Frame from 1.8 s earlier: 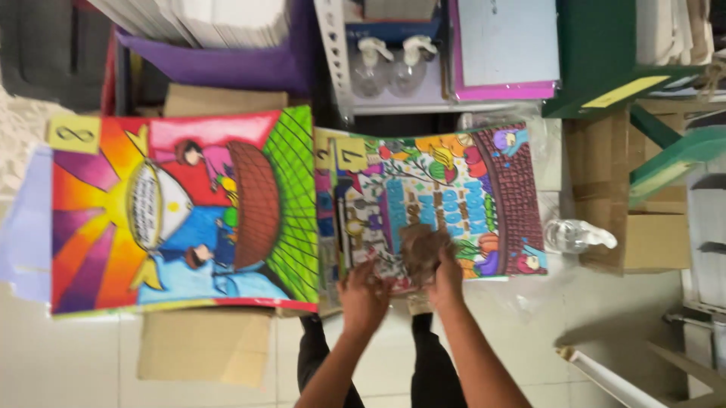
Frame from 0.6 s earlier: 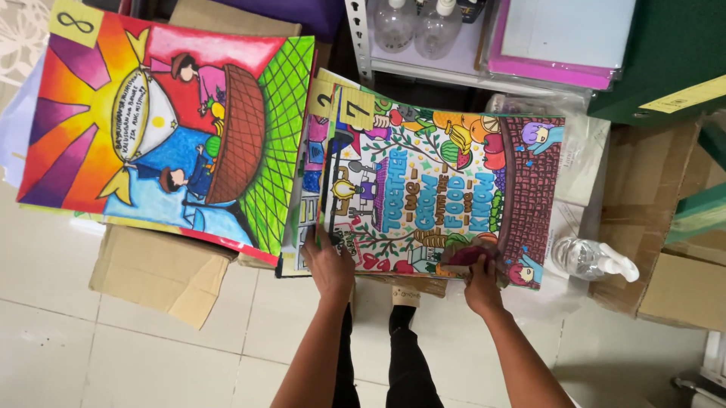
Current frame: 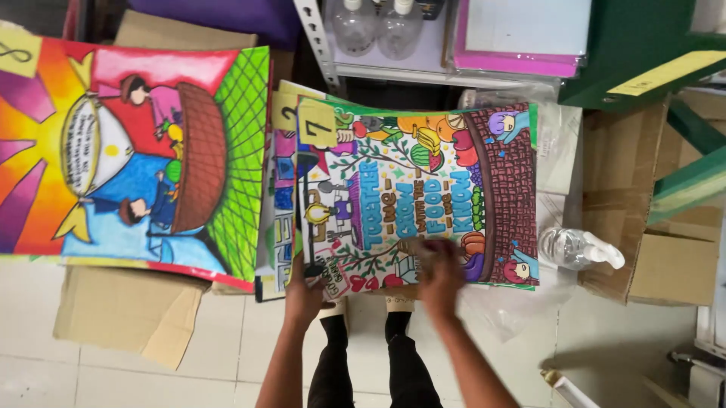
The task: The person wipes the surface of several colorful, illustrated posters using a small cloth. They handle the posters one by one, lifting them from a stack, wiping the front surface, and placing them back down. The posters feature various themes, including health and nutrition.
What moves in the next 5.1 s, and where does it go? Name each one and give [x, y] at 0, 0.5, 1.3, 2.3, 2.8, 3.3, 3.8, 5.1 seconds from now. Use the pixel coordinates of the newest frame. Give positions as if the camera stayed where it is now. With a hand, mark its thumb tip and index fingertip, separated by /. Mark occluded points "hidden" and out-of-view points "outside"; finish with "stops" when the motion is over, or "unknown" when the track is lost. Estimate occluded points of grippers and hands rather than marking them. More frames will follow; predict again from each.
small maroon and brown cloth: [431, 254] [464, 230] [455, 224] [328, 119] [518, 135] [395, 133] [353, 161] [493, 338]
poster 7, "Together We Grow" with vegetable basket: [417, 198] [411, 194] [405, 195] [405, 197] [395, 204] [394, 202] [414, 202] [452, 275]
left hand: [324, 282]/[305, 249] [314, 271]/[296, 240] [307, 277]/[289, 246] [301, 281]/[284, 255] [296, 281]/[276, 259] [298, 280]/[276, 257] [303, 280]/[286, 255] [383, 323]/[396, 296]
right hand: [423, 265]/[424, 245] [429, 245]/[424, 231] [437, 249]/[434, 217] [315, 136]/[316, 113] [483, 141]/[496, 124] [377, 151]/[376, 131] [333, 179]/[337, 159] [473, 329]/[487, 315]

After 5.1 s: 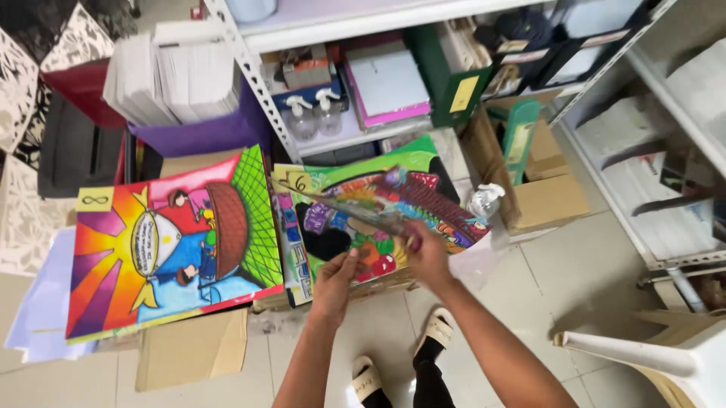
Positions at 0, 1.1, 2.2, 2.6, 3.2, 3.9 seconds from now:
small maroon and brown cloth: [413, 238] [436, 198] [399, 236] [420, 184] [473, 51] [229, 53]
poster 7, "Together We Grow" with vegetable basket: [380, 213] [370, 273] [354, 273] [435, 213] [407, 156] [175, 226]
left hand: [353, 253]/[360, 247] [348, 326]/[340, 331] [338, 348]/[332, 343] [413, 316]/[408, 269] [428, 333]/[429, 287] [147, 350]/[138, 333]
right hand: [402, 239]/[404, 225] [435, 210]/[435, 194] [398, 250]/[390, 233] [402, 163]/[394, 142] [443, 60]/[428, 37] [210, 100]/[203, 62]

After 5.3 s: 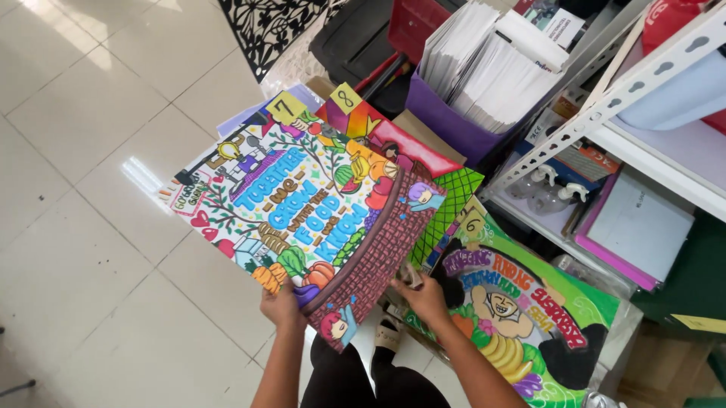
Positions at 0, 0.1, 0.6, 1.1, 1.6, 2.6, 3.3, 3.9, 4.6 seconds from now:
small maroon and brown cloth: [413, 278] [411, 270] [426, 242] [422, 256] [422, 254] [439, 261] [469, 368] [468, 369] [464, 327]
poster 7, "Together We Grow" with vegetable basket: [309, 213] [320, 201] [345, 185] [352, 189] [351, 194] [338, 181] stops
green poster 6 with weightlifter and fruit: [516, 312] [516, 312] [516, 312] [516, 312] [516, 312] [516, 312] [516, 312] [496, 310] [473, 299]
left hand: [288, 278]/[281, 273] [301, 260]/[294, 256] [328, 244]/[327, 239] [334, 261]/[336, 260] [331, 268]/[336, 266] [332, 255]/[332, 255] [410, 317]/[398, 286] [411, 306]/[396, 279] [379, 303]/[376, 287]
right hand: [394, 283]/[404, 280] [391, 274]/[397, 274] [405, 248]/[416, 250] [405, 257]/[417, 260] [407, 257]/[418, 260] [439, 264]/[441, 272] [459, 371]/[468, 354] [454, 376]/[468, 354] [451, 337]/[461, 320]

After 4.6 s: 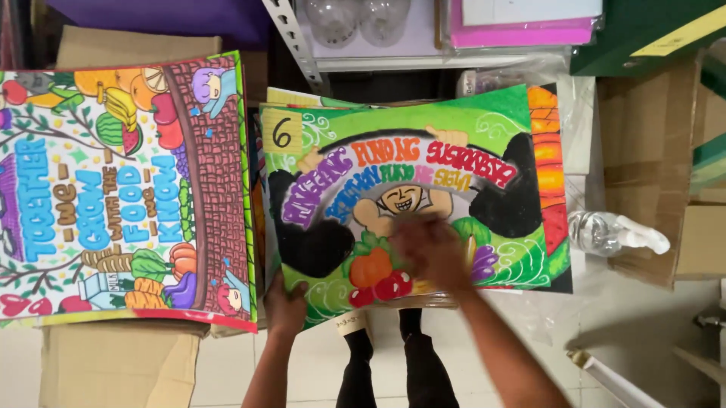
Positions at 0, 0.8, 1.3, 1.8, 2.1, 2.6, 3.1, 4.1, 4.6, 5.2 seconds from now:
small maroon and brown cloth: [420, 236] [479, 130] [459, 108] [275, 177] [273, 183] [355, 210] [512, 270] [521, 261] [453, 252] [289, 201]
green poster 6 with weightlifter and fruit: [403, 206] [403, 202] [401, 206] [407, 216] [409, 216] [401, 209] [394, 235] [323, 268] [245, 272] [144, 179]
left hand: [305, 283]/[288, 266] [301, 285]/[286, 269] [296, 287]/[280, 267] [296, 293]/[280, 267] [297, 293]/[280, 271] [295, 287]/[282, 271] [307, 320]/[300, 300] outside outside outside
right hand: [412, 257]/[410, 230] [457, 139]/[476, 118] [447, 135]/[449, 106] [291, 194]/[274, 174] [276, 215]/[261, 196] [361, 235]/[360, 210] [483, 281]/[489, 263] [489, 269]/[500, 249] [424, 266]/[436, 249] [263, 212]/[287, 198]

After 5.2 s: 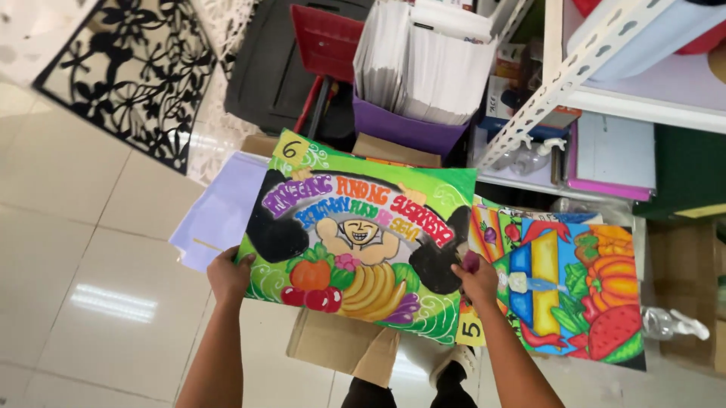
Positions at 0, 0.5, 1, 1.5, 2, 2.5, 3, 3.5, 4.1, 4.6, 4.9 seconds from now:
small maroon and brown cloth: [470, 263] [460, 256] [448, 269] [490, 273] [577, 316] [537, 313] [607, 268] [469, 220] [592, 235] [557, 334] [499, 317]
green poster 6 with weightlifter and fruit: [357, 238] [356, 231] [352, 234] [342, 244] [345, 237] stops
poster 5 with triangle, sun rays and vegetables: [550, 286] [550, 286] [550, 286] [550, 286] [540, 287] [541, 287] [522, 286] [526, 288] [521, 287] [520, 288] [527, 284]
left hand: [252, 256]/[240, 248] [255, 249]/[245, 243] [254, 254]/[241, 238] [382, 271]/[355, 240] [474, 328]/[451, 306] [470, 327]/[453, 308] [454, 323]/[440, 308] [445, 327]/[433, 312] [446, 325]/[434, 310] [449, 323]/[438, 310] [456, 321]/[443, 310]
right hand: [452, 267]/[466, 261] [445, 260]/[460, 254] [442, 282]/[457, 253] [484, 284]/[516, 259] [570, 328]/[600, 302] [524, 321]/[535, 305] [588, 273]/[594, 264] [461, 240]/[455, 226] [566, 238]/[573, 228] [548, 343]/[543, 334] [499, 321]/[502, 308]

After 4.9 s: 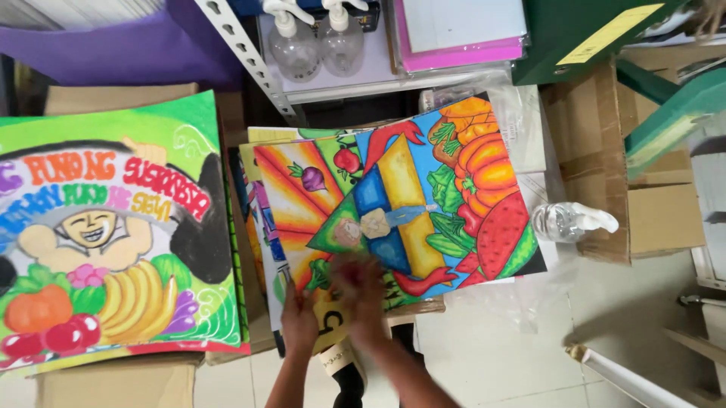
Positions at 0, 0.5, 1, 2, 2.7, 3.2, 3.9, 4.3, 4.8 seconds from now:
small maroon and brown cloth: [352, 275] [375, 360] outside [546, 216] outside [347, 320] [288, 302] [296, 290] [272, 278]
poster 5 with triangle, sun rays and vegetables: [395, 218] [416, 239] [497, 118] [379, 227] [408, 387] [65, 226] [60, 275] [114, 195] [141, 199]
left hand: [307, 292]/[294, 279] [309, 309]/[325, 291] [290, 348]/[287, 290] [299, 385]/[283, 375] outside outside outside outside outside
right hand: [351, 282]/[357, 262] [381, 375]/[373, 345] outside [537, 198]/[538, 195] outside [336, 325]/[330, 306] [270, 329]/[282, 307] [272, 311]/[288, 294] [256, 297]/[277, 287]

